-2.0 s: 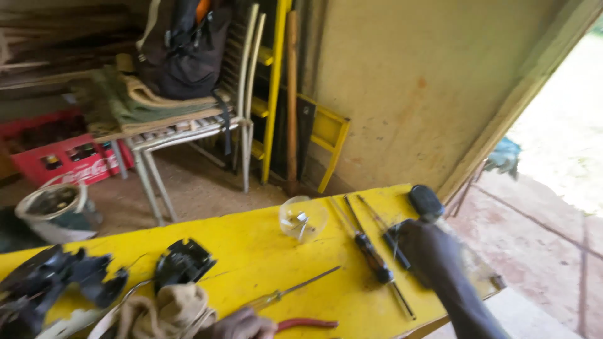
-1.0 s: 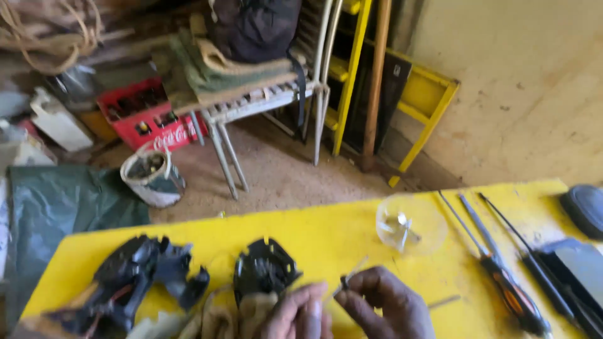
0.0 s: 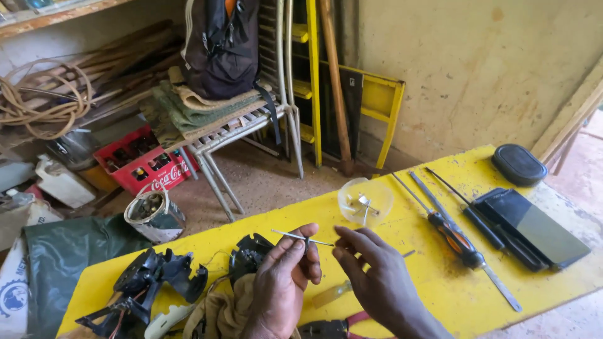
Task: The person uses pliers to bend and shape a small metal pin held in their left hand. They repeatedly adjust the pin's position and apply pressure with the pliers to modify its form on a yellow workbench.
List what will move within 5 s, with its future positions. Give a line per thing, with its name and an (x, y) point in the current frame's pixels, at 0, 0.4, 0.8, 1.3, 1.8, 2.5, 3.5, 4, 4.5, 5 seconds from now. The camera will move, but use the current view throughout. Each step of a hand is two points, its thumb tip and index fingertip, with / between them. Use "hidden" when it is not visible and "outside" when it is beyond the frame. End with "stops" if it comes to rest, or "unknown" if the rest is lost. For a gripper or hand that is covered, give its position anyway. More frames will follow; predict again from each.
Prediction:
thin metal pin with small black gear: (305, 239) (317, 245) (323, 242) (326, 249) (329, 238) (320, 241) (310, 246) (320, 254) (319, 254) (323, 249)
red-handled pliers: (339, 329) (339, 329) (339, 329) (339, 329) (339, 329) (339, 329) (379, 288) (379, 273) (380, 274) (372, 282)
left hand: (301, 241)/(317, 227) (312, 245)/(329, 233) (330, 249)/(342, 242) (310, 231)/(336, 248) (336, 252)/(340, 228) (328, 253)/(324, 233) (315, 253)/(310, 243) (326, 258)/(320, 252) (322, 258)/(320, 252) (331, 260)/(321, 248)
right hand: (336, 253)/(335, 235) (336, 255)/(338, 276) (346, 253)/(351, 276) (346, 256)/(345, 274) (354, 251)/(339, 273) (353, 312)/(360, 276) (405, 311)/(400, 273) (392, 295)/(388, 263) (389, 298)/(385, 267) (384, 303)/(379, 274)

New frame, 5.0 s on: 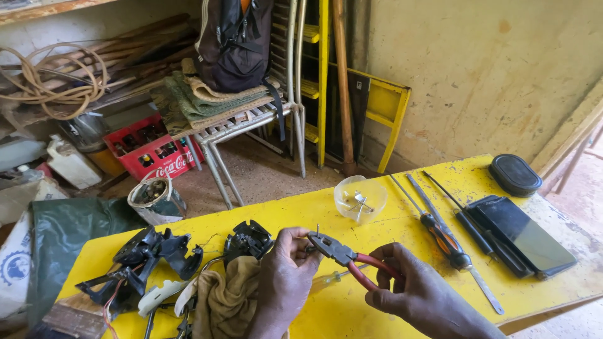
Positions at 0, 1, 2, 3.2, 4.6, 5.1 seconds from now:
red-handled pliers: (348, 257) (348, 265) (352, 255) (353, 257) (342, 256) (335, 267)
left hand: (321, 252)/(312, 240) (306, 239)/(307, 225) (311, 249)/(308, 239) (309, 245)/(304, 219) (307, 245)/(311, 228) (316, 240)/(318, 233)
right hand: (369, 297)/(367, 270) (361, 296)/(360, 263) (370, 274)/(356, 272) (386, 292)/(365, 249) (358, 280)/(348, 261) (342, 287)/(346, 260)

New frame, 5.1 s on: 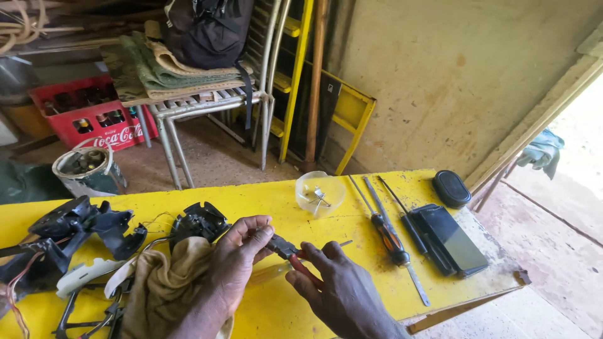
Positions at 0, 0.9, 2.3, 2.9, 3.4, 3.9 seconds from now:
red-handled pliers: (290, 253) (334, 292) (336, 304) (324, 319) (297, 320) (282, 318)
left hand: (273, 227)/(275, 221) (305, 270)/(318, 271) (306, 285)/(306, 281) (290, 301)/(297, 286) (306, 328)/outside outside
right hand: (293, 274)/(300, 250) (338, 326)/(348, 303) outside/(350, 307) outside/(335, 325) unknown

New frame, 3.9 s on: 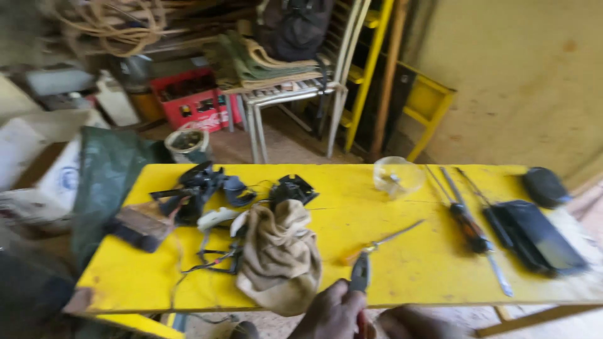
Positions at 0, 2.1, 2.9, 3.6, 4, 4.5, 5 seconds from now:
red-handled pliers: (360, 281) (352, 274) (360, 285) (376, 276) (371, 276) (368, 278) (366, 271)
left hand: (357, 298)/(358, 312) (373, 280)/(348, 271) (342, 263)/(351, 251) (371, 270)/(377, 281) (360, 262)/(359, 270) (353, 262)/(343, 272) (353, 254)/(346, 259)
right hand: (391, 312)/(394, 312) (362, 310)/(343, 297) (375, 300)/(348, 301) (374, 294)/(379, 274) (370, 333)/(388, 267) (375, 333)/(377, 276) (387, 315)/(373, 288)

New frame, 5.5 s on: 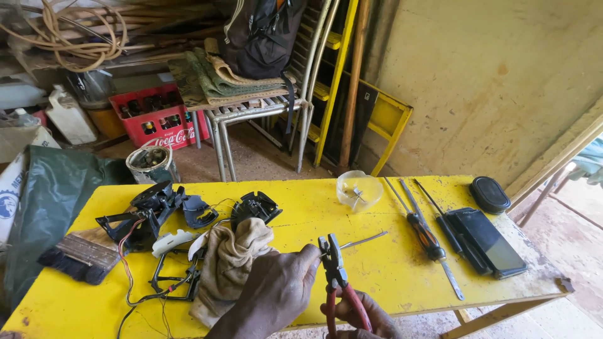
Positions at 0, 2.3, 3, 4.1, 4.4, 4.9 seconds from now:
thin metal pin with small black gear: (325, 253) hidden outside (390, 328) (343, 278) (298, 234)
red-handled pliers: (336, 277) hidden outside hidden hidden (343, 244)
left hand: (315, 262)/(312, 264) outside outside (388, 330)/(392, 322) (334, 277)/(345, 276) (287, 227)/(301, 232)

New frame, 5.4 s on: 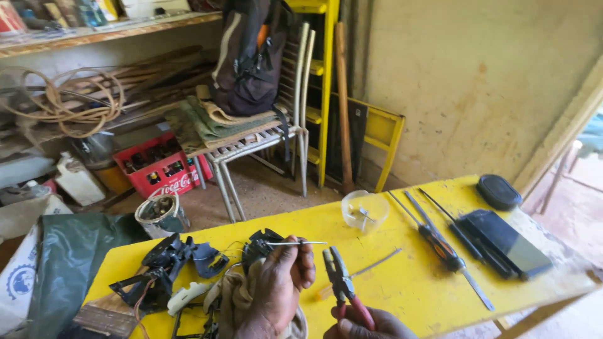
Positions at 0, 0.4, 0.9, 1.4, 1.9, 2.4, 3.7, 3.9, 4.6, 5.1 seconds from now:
thin metal pin with small black gear: (300, 243) (309, 253) (316, 242) (308, 254) (306, 256) (302, 257) (317, 258) (320, 259) (326, 256) (316, 248)
red-handled pliers: (350, 276) (339, 289) (347, 278) (328, 289) (320, 291) (318, 292) (340, 286) (343, 286) (341, 291) (340, 280)
left hand: (293, 243)/(309, 249) (302, 246)/(316, 256) (307, 259)/(317, 247) (300, 245)/(320, 245) (295, 244)/(316, 236) (291, 247)/(312, 236) (314, 266)/(318, 253) (316, 266)/(320, 251) (319, 265)/(325, 254) (310, 256)/(312, 239)

